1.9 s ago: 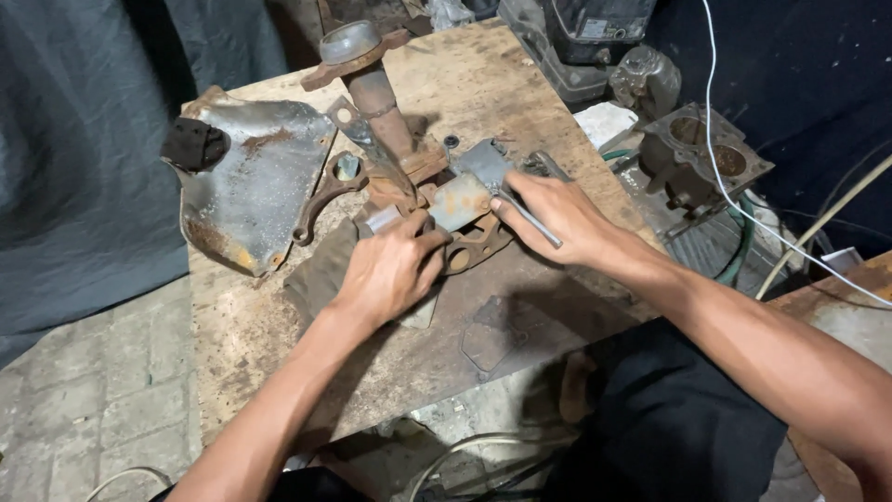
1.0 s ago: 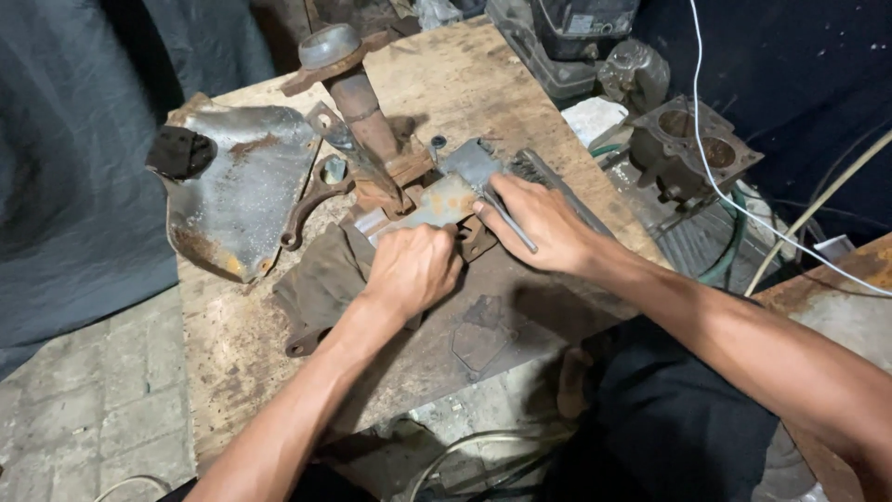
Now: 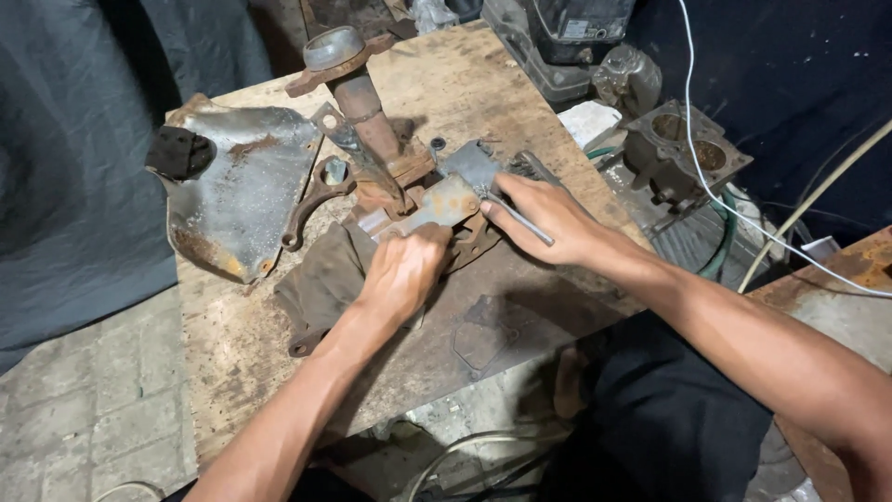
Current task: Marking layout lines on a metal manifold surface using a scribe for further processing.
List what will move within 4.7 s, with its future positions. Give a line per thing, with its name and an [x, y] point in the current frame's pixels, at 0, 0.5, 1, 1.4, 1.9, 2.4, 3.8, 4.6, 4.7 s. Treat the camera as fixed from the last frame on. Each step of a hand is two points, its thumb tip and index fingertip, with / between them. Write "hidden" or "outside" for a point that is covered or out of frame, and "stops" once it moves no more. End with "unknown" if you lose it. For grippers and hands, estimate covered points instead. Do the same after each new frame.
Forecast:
thin metal scribe tool: [517, 218] [512, 222] [518, 217] [517, 218] [521, 220] [494, 255] [488, 245] [497, 236] [503, 237]
brown-gray rag: [323, 280] [323, 280] [323, 280] [308, 282] [355, 270] [371, 254] [372, 251] stops
left hand: [437, 260]/[433, 262] [438, 253]/[436, 266] [436, 265]/[430, 257] [404, 289]/[402, 273] [365, 258]/[365, 238] [405, 291]/[341, 220] stops
right hand: [489, 209]/[497, 205] [483, 212]/[495, 209] [488, 213]/[499, 208] [489, 212]/[499, 208] [491, 215]/[495, 209] [474, 247]/[466, 242] [452, 232]/[457, 252] [462, 231]/[456, 243] [463, 232]/[457, 244]

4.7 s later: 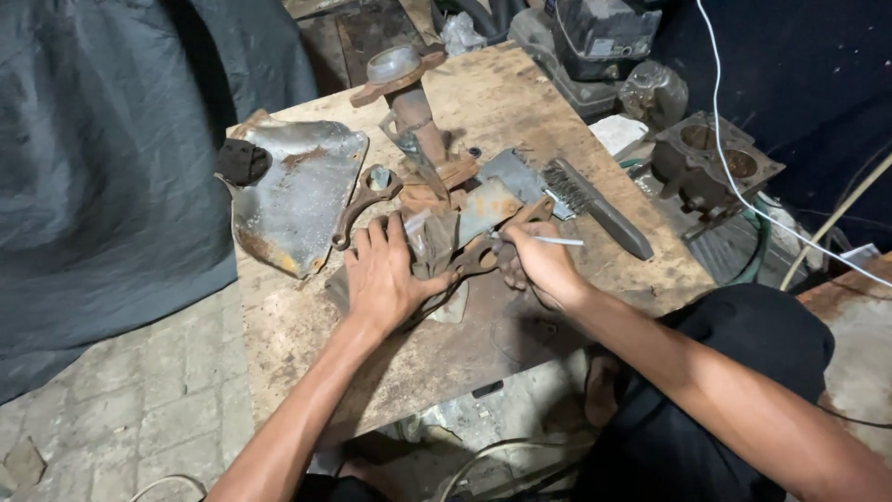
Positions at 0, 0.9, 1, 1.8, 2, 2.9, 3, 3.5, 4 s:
thin metal scribe tool: [541, 238] [536, 249] [513, 302] [509, 260] [523, 249] [507, 257] [507, 260] [536, 239] [509, 272]
right hand: [503, 234]/[496, 246] [502, 245]/[494, 255] [475, 299]/[468, 310] [486, 246]/[496, 260] [495, 242]/[484, 261] [490, 254]/[507, 258] [506, 263]/[514, 260] [517, 247]/[526, 242] [508, 256]/[502, 252]

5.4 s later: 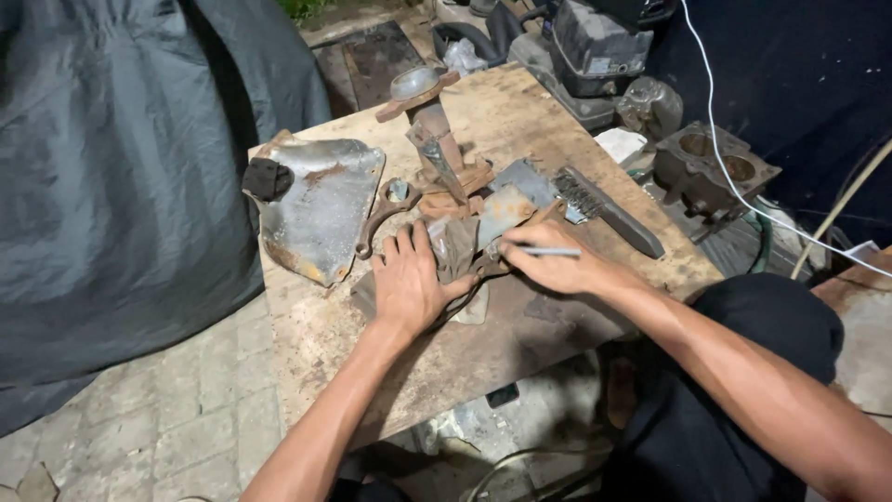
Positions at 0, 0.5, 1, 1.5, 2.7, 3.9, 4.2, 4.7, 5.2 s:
thin metal scribe tool: [537, 251] [536, 237] [592, 208] [590, 244] [550, 268] [567, 261] [527, 271] [551, 262] [564, 262]
left hand: [474, 284]/[416, 222] [473, 286]/[416, 223] [472, 288]/[417, 225] [473, 296]/[421, 222] [471, 284]/[420, 224] [448, 266]/[421, 226] stops
right hand: [506, 253]/[505, 259] [517, 239]/[543, 252] [566, 208]/[573, 221] [567, 242]/[582, 237] [547, 260]/[531, 247] [562, 253]/[543, 255] [522, 263]/[503, 245] [547, 252]/[534, 263] [549, 253]/[536, 244]

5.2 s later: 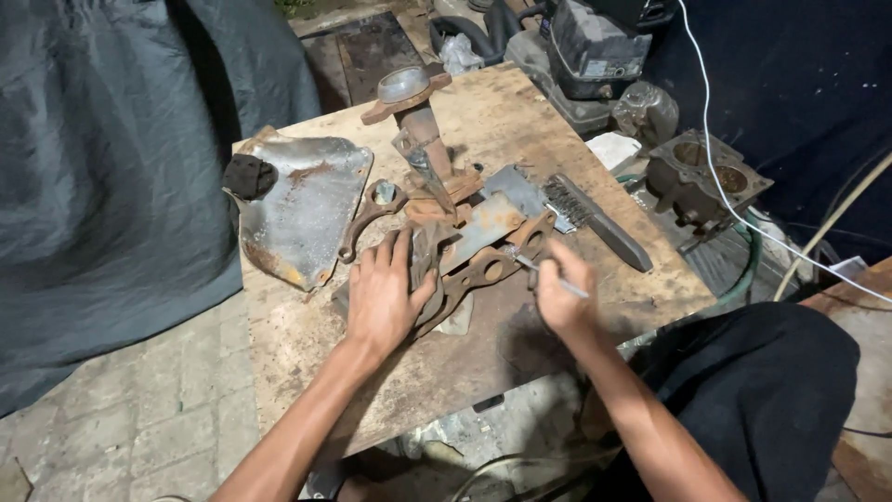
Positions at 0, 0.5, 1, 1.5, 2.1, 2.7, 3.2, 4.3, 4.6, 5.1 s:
thin metal scribe tool: [551, 276] [536, 278] [531, 277] [540, 276] [550, 275] [606, 268] [562, 230] [573, 299] [563, 275] [532, 255]
brown-gray rag: [422, 258] [420, 258] [421, 259] [423, 259] [422, 262] [421, 263] [426, 258] [449, 312] [433, 297] [426, 274]
left hand: [435, 279]/[407, 233] [435, 277]/[406, 234] [436, 279]/[409, 235] [435, 279]/[409, 233] [432, 280]/[408, 235] [443, 288]/[401, 231] [453, 294]/[402, 226] [472, 347]/[420, 272] [457, 328]/[413, 263] [441, 310]/[394, 245]
right hand: [535, 266]/[523, 256] [534, 264]/[519, 276] [530, 266]/[517, 276] [537, 266]/[524, 266] [546, 260]/[531, 271] [588, 256]/[585, 239] [544, 221]/[543, 236] [555, 286]/[543, 288] [540, 273]/[532, 264] [513, 257]/[517, 259]

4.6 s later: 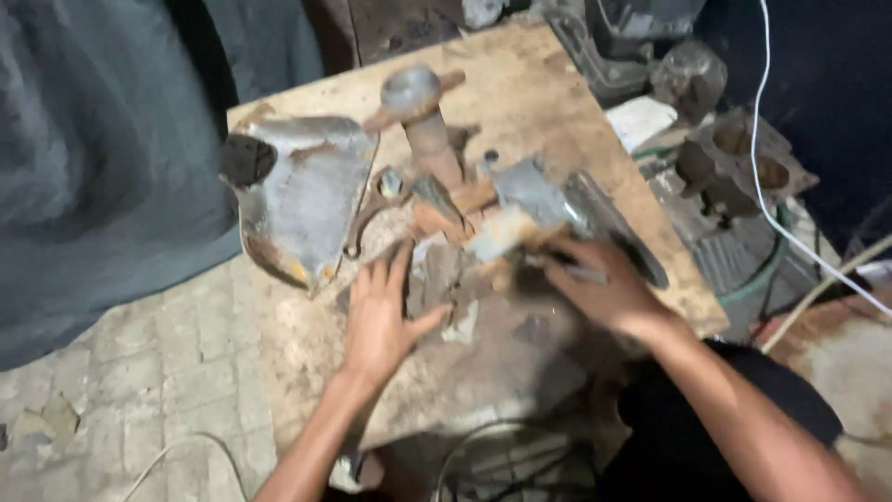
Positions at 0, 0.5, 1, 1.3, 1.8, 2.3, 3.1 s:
thin metal scribe tool: [571, 271] [541, 240] [539, 282] [560, 279] [601, 255] [565, 263] [564, 267]
brown-gray rag: [431, 280] [425, 252] [423, 256] [418, 250] stops
left hand: [454, 314]/[411, 241] [438, 290]/[391, 219] [437, 292]/[387, 224] [434, 278]/[389, 224] [423, 269]/[390, 226] stops
right hand: [546, 268]/[540, 253] [520, 240]/[524, 243] [517, 274]/[532, 290] [527, 262]/[533, 267] [578, 239]/[556, 237] [556, 241]/[545, 233] [557, 252]/[542, 254]

